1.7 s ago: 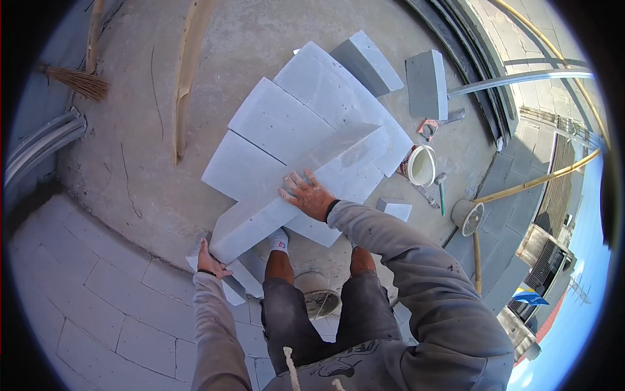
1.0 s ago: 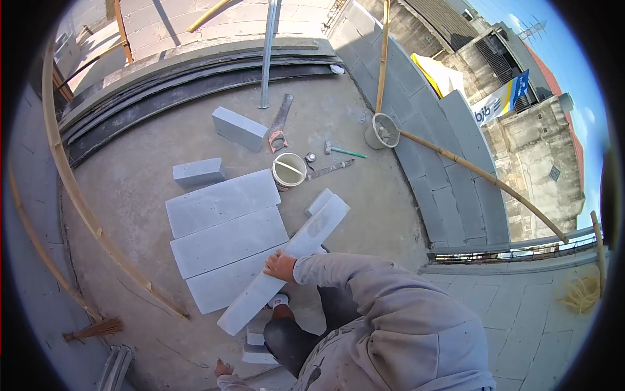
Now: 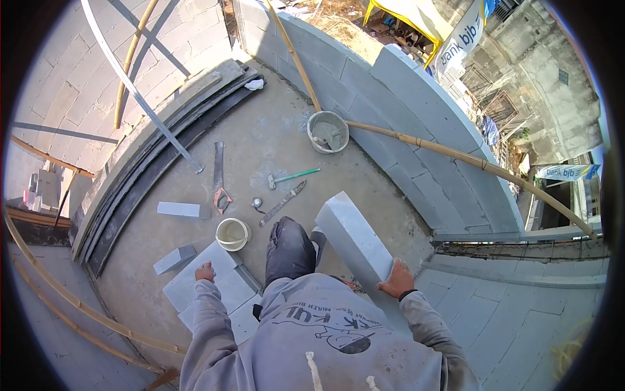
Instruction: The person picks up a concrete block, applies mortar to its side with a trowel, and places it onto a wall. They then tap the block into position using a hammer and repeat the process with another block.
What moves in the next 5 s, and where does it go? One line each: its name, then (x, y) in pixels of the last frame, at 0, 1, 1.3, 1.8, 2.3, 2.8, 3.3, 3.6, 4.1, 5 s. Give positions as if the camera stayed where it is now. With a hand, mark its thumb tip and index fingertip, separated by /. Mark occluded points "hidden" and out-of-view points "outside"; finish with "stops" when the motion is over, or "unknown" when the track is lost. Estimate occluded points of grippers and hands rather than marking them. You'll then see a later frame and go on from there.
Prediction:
long grey concrete block: (366, 256) (402, 12) outside outside (331, 8) (334, 17) (334, 19) (332, 17) (331, 16) (336, 25)
left hand: (208, 261)/(212, 265) (389, 42)/(390, 56) (390, 12)/(392, 25) outside (320, 38)/(318, 42) (335, 39)/(332, 42) (334, 39)/(331, 43) (333, 41)/(330, 42) (333, 40)/(329, 42) (331, 33)/(331, 41)
right hand: (381, 285)/(396, 264) (423, 26)/(435, 22) outside outside (336, 5)/(347, 2) (335, 14)/(346, 10) (334, 16)/(343, 12) (333, 16)/(342, 12) (332, 16)/(341, 11) (346, 13)/(350, 22)

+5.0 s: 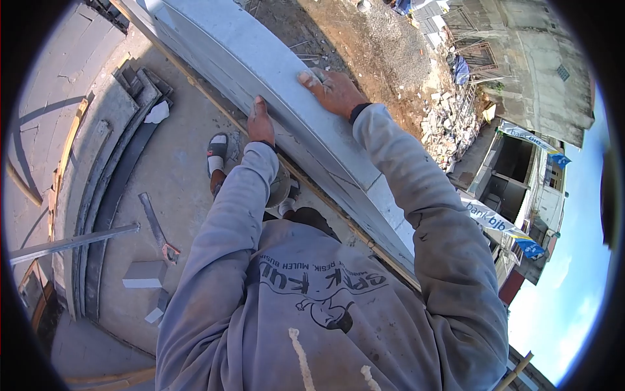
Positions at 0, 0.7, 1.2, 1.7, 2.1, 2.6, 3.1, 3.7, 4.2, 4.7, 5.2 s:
long grey concrete block: (271, 80) (276, 84) (269, 77) (265, 77) (264, 78) (264, 78) (265, 77) (273, 96) (270, 90) (258, 90) (258, 68)
left hand: (259, 98)/(259, 99) (255, 98)/(261, 97) (252, 98)/(261, 93) (255, 100)/(263, 98) (254, 100)/(263, 98) (253, 98)/(264, 95) (253, 98)/(262, 97) (269, 99)/(273, 95) (260, 99)/(268, 97) (264, 106)/(264, 101) (151, 32)/(151, 42)
right hand: (301, 75)/(308, 77) (300, 80)/(314, 80) (300, 78)/(306, 76) (302, 77)/(306, 75) (302, 78)/(307, 74) (303, 78)/(307, 76) (301, 80)/(309, 79) (310, 84)/(318, 87) (314, 88)/(318, 89) (312, 85)/(319, 87) (304, 80)/(318, 83)

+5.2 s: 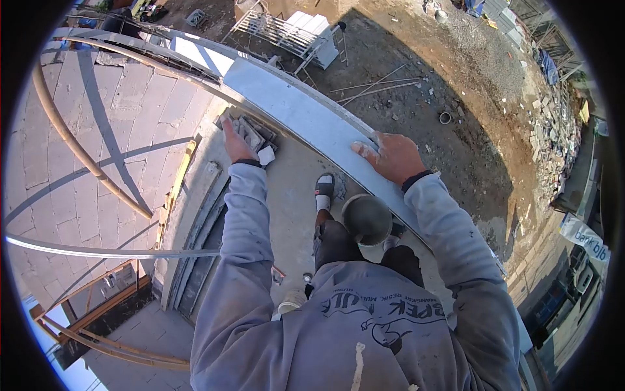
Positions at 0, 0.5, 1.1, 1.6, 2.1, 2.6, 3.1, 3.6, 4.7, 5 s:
long grey concrete block: (327, 132) (325, 130) (323, 127) (337, 136) (355, 146) stops
green-handled hammer: hidden hidden hidden hidden (340, 255) (340, 255) (340, 249) (321, 294) (372, 260) (371, 255)
left hand: (222, 119)/(229, 119) (233, 76)/(233, 77) (235, 76)/(232, 83) (236, 76)/(233, 83) (233, 77)/(233, 75) (293, 196)/(282, 185) (315, 221)/(307, 214) (328, 267)/(326, 255) (341, 136)/(354, 125) (341, 136)/(355, 125)
right hand: (356, 150)/(379, 143) (354, 149)/(379, 141) (359, 142)/(376, 139) (364, 145)/(385, 143) (437, 343)/(433, 340) (317, 281)/(312, 280) (325, 260)/(324, 254) (312, 289)/(311, 292) (406, 246)/(391, 245) (404, 240)/(388, 240)

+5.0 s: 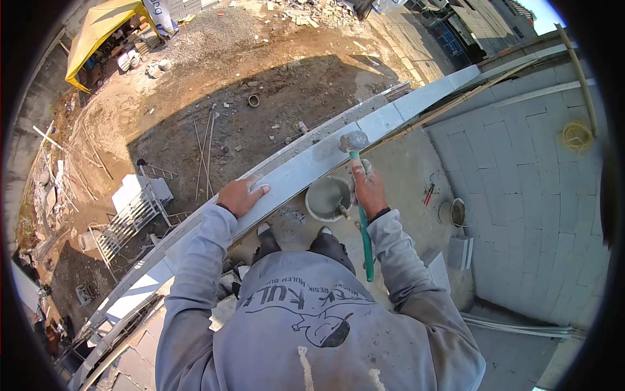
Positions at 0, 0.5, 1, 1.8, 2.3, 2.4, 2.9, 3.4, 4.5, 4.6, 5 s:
green-handled hammer: (360, 191) (358, 193) (348, 205) (344, 213) (374, 264) (372, 282) (380, 267) (385, 254) (351, 207) stops
left hand: (266, 190)/(258, 178) (266, 190)/(258, 179) (266, 190)/(260, 177) (266, 191)/(258, 178) (266, 189)/(260, 179) (265, 189)/(260, 179) (289, 164)/(284, 163) (303, 250)/(295, 255) (342, 264)/(336, 266) (333, 270)/(328, 272) (314, 295)/(311, 297)
right hand: (356, 163)/(353, 175) (357, 165)/(350, 176) (344, 174)/(338, 187) (338, 190)/(337, 202) (368, 273)/(377, 275) (367, 294)/(374, 297) (363, 303)/(368, 308) (393, 258)/(397, 261) (341, 210)/(347, 206) (339, 211)/(343, 206) (353, 204)/(354, 198)

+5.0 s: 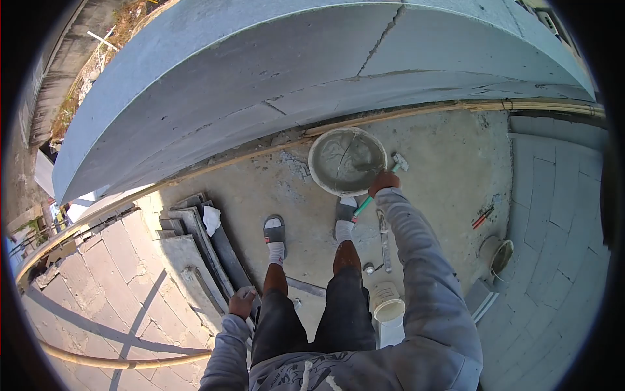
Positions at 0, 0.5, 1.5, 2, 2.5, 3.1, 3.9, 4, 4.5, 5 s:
wooden-handled trowel: (371, 171) (344, 145) (361, 170) (355, 175) (365, 170) (386, 180) (438, 219) (431, 231) (126, 300) hidden
left hand: (253, 291)/(251, 290) (264, 288)/(264, 288) (277, 280)/(274, 278) (278, 283)/(276, 281) (294, 267)/(291, 263) (305, 253)/(302, 253) (287, 292)/(279, 282) (265, 304)/(262, 296) (205, 315)/(209, 311) (174, 319)/(182, 316)
right hand: (377, 186)/(382, 176) (353, 149)/(357, 145) (377, 176)/(379, 178) (356, 191)/(356, 180) (379, 201)/(384, 194) (390, 213)/(393, 208) (455, 266)/(452, 256) (453, 274)/(453, 266) (182, 330)/(188, 318) (22, 239)/(28, 233)

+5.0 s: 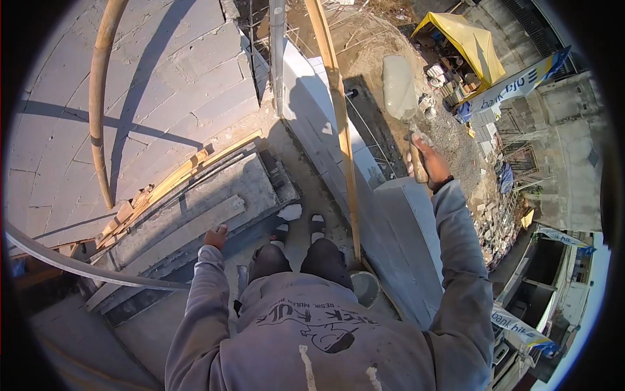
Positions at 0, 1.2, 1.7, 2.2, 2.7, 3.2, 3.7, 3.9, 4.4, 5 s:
wooden-handled trowel: (401, 96) (347, 104) (370, 140) (385, 166) (373, 137) (317, 64) (325, 64) (365, 85) (407, 170) (412, 181)
left hand: (223, 226)/(224, 229) (276, 245)/(274, 250) (281, 232)/(278, 238) (291, 225)/(285, 230) (292, 218)/(287, 225) (278, 230)/(275, 237) (286, 212)/(282, 219) (288, 211)/(283, 217) (300, 195)/(297, 199) (252, 238)/(252, 243)
right hand: (415, 137)/(411, 146) (355, 132)/(364, 126) (393, 165)/(395, 154) (413, 188)/(414, 175) (399, 160)/(400, 150) (324, 84)/(330, 77) (335, 84)/(341, 81) (385, 104)/(384, 104) (438, 180)/(433, 172) (451, 204)/(446, 195)

